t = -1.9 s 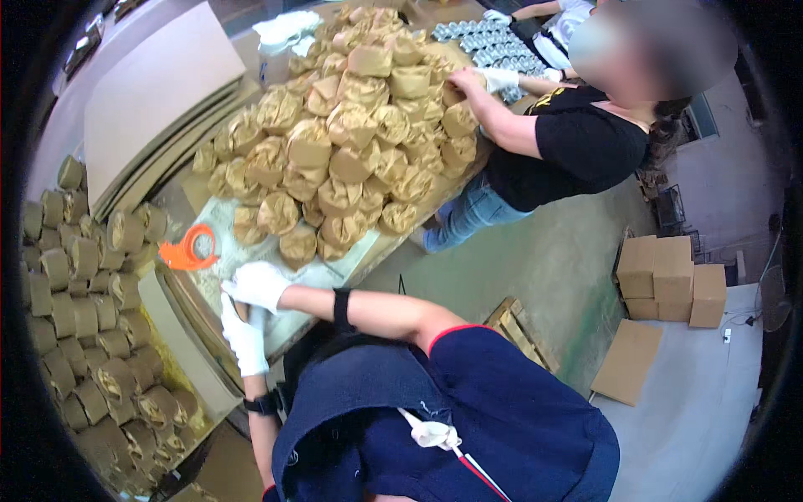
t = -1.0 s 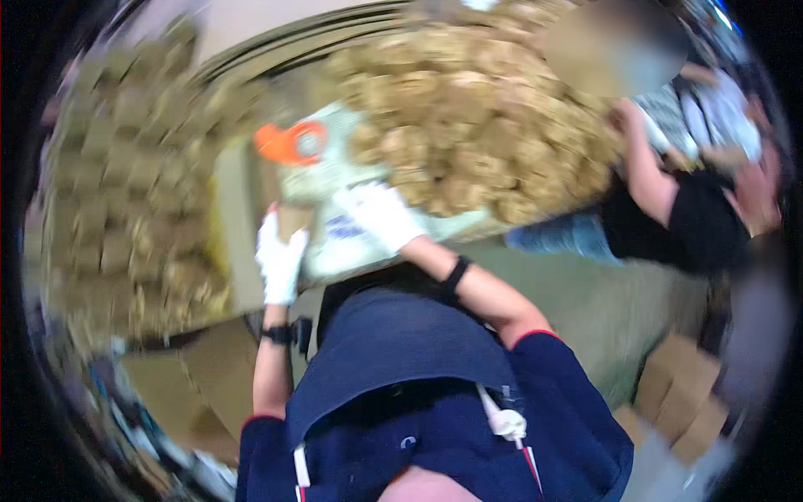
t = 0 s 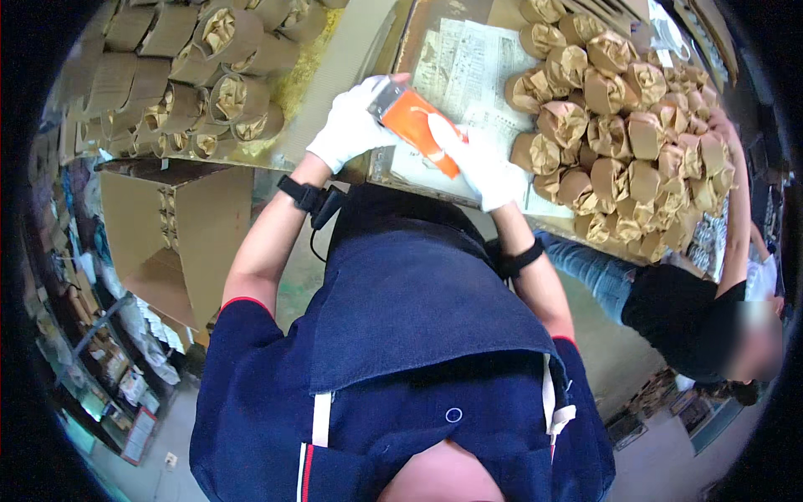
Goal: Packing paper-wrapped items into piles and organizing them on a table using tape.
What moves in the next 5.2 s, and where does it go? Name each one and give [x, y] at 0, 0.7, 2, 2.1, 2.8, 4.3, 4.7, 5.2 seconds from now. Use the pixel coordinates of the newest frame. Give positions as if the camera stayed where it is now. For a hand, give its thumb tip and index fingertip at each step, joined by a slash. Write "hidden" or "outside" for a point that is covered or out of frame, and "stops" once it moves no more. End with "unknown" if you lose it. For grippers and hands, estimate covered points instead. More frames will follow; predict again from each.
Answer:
orange tape dispenser: [415, 124] [455, 165] [452, 61] stops
left hand: [408, 139]/[409, 78] [418, 132]/[411, 104] [413, 120]/[418, 76] [416, 121]/[417, 82] [426, 136]/[430, 105] unknown
right hand: [429, 129]/[442, 152] [468, 161]/[482, 182] [447, 84]/[417, 73] [450, 91]/[420, 78] [431, 132]/[440, 130] [447, 158]/[446, 146] [656, 167]/[651, 170] [678, 166]/[680, 163]

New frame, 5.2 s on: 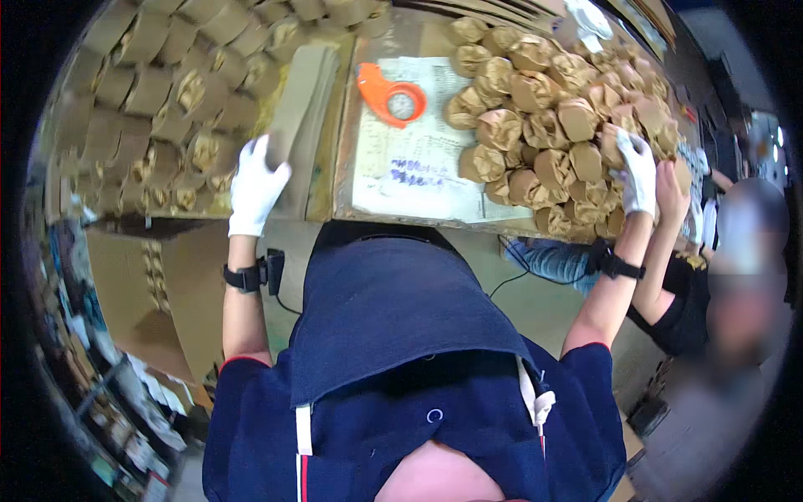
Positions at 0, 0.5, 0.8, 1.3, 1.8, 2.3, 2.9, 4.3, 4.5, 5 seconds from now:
orange tape dispenser: [391, 98] [391, 98] [391, 98] [391, 98] [391, 98] [391, 98] [388, 96] [401, 162] [391, 90] [387, 92]
brown paper-wrapped item: [615, 147] [377, 174] [368, 162] [362, 152] [348, 160] [353, 168] [388, 172] [343, 187] [351, 172] hidden
corrugated cardboard strip: [296, 110] [366, 149] [357, 134] [356, 141] [345, 164] [350, 169] [390, 174] [342, 188] [352, 173] hidden
left hand: [281, 165]/[264, 131] [353, 229]/[376, 217] [356, 163]/[356, 141] [364, 147]/[350, 121] [357, 161]/[346, 123] [357, 180]/[349, 131] [388, 193]/[383, 140] [356, 205]/[346, 177] [361, 193]/[362, 164] unknown
right hand: [620, 137]/[623, 135] [381, 168]/[375, 160] [362, 138]/[373, 129] [366, 135]/[370, 130] [347, 134]/[356, 153] [363, 162]/[372, 173] [392, 120]/[396, 119] [405, 159]/[413, 175] [392, 111]/[403, 109] [422, 150]/[426, 147]

